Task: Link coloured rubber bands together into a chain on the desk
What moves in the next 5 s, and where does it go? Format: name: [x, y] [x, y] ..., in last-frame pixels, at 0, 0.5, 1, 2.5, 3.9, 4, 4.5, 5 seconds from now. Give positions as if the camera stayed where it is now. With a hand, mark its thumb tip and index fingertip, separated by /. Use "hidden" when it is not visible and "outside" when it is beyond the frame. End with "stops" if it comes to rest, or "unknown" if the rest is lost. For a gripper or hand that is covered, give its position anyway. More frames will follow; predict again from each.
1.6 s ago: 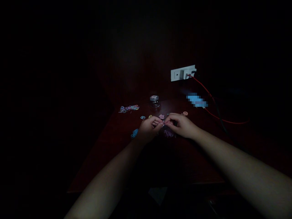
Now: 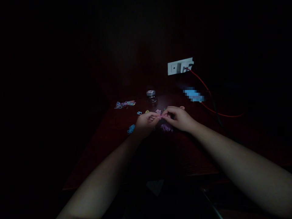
left hand: [162, 118]/[162, 117] [161, 117]/[160, 115] [162, 118]/[156, 115] [160, 119]/[158, 118] [159, 120]/[160, 119] [159, 120]/[160, 120] [158, 120]/[158, 118] [157, 120]/[156, 118]

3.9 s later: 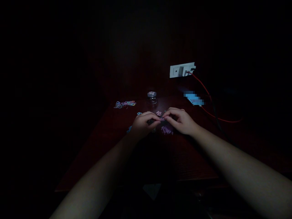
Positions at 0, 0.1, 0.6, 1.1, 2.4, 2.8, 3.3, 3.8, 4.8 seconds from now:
small pink rubber band: [162, 119] [162, 119] [160, 119] [161, 118] [161, 120] [159, 120] [160, 121] [161, 120] [190, 113]
left hand: [160, 122]/[161, 121] [160, 122]/[161, 121] [159, 121]/[159, 120] [158, 121]/[157, 119] [159, 121]/[159, 118] [159, 122]/[159, 119] [159, 122]/[158, 121] [159, 121]/[159, 121] [152, 118]/[150, 120]
right hand: [165, 118]/[163, 118] [165, 117]/[163, 120] [164, 120]/[163, 119] [166, 117]/[166, 117] [162, 124]/[161, 115] [160, 121]/[161, 120] [160, 122]/[162, 122] [164, 120]/[164, 121] [190, 111]/[195, 116]

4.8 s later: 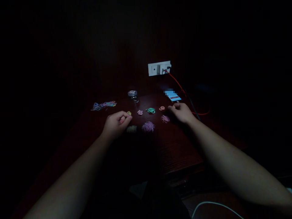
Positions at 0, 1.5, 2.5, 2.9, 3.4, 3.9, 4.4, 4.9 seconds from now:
small pink rubber band: hidden hidden [102, 108] [104, 106] [139, 110] [142, 111] stops
left hand: [131, 118]/[130, 120] [108, 113]/[108, 110] [102, 108]/[102, 108] [102, 105]/[101, 104] [138, 108]/[135, 107] [140, 112]/[138, 109] [141, 114]/[140, 112] [141, 115]/[138, 112]
right hand: [169, 107]/[173, 112] [163, 107]/[165, 109] [164, 106]/[166, 108] [165, 106]/[166, 108] [142, 113]/[141, 104] [144, 112]/[143, 113] [144, 112]/[144, 114] [147, 111]/[145, 112]

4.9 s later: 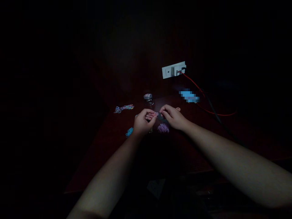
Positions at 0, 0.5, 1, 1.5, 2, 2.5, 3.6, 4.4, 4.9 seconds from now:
right hand: [162, 113]/[160, 114] [160, 117]/[159, 117] [159, 118]/[158, 117] [161, 116]/[160, 116] [161, 117]/[160, 117] [161, 117]/[160, 117] [158, 116]/[161, 121] [159, 116]/[159, 116] [159, 116]/[160, 117]

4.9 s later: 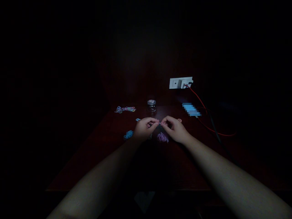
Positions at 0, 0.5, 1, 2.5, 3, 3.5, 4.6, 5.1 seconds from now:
small pink rubber band: [160, 123] [160, 123] [161, 123] [160, 124] [160, 126] [159, 127] [180, 129] hidden
left hand: [158, 123]/[158, 122] [159, 124]/[159, 123] [159, 124]/[160, 124] [158, 125]/[158, 125] [159, 127]/[158, 127] [159, 128]/[158, 129] [152, 122]/[153, 127] [133, 119]/[138, 123]
right hand: [161, 125]/[162, 126] [163, 123]/[163, 126] [163, 122]/[164, 128] [161, 126]/[162, 126] [162, 128]/[163, 128] [161, 129]/[161, 126] [182, 128]/[183, 130] [181, 121]/[183, 128]

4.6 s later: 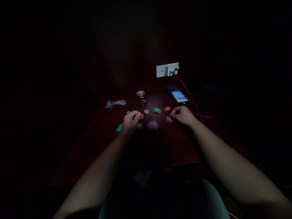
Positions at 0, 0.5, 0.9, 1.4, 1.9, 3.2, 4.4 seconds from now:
small pinkish rubber band: hidden hidden hidden hidden hidden [109, 111] [120, 112]
left hand: [140, 113]/[143, 117] [121, 113]/[127, 116] unknown
right hand: [171, 116]/[171, 116] [168, 109]/[171, 115] [155, 124]/[160, 126] [133, 142]/[140, 141] [144, 127]/[153, 129] [146, 119]/[154, 124] [147, 115]/[148, 117]

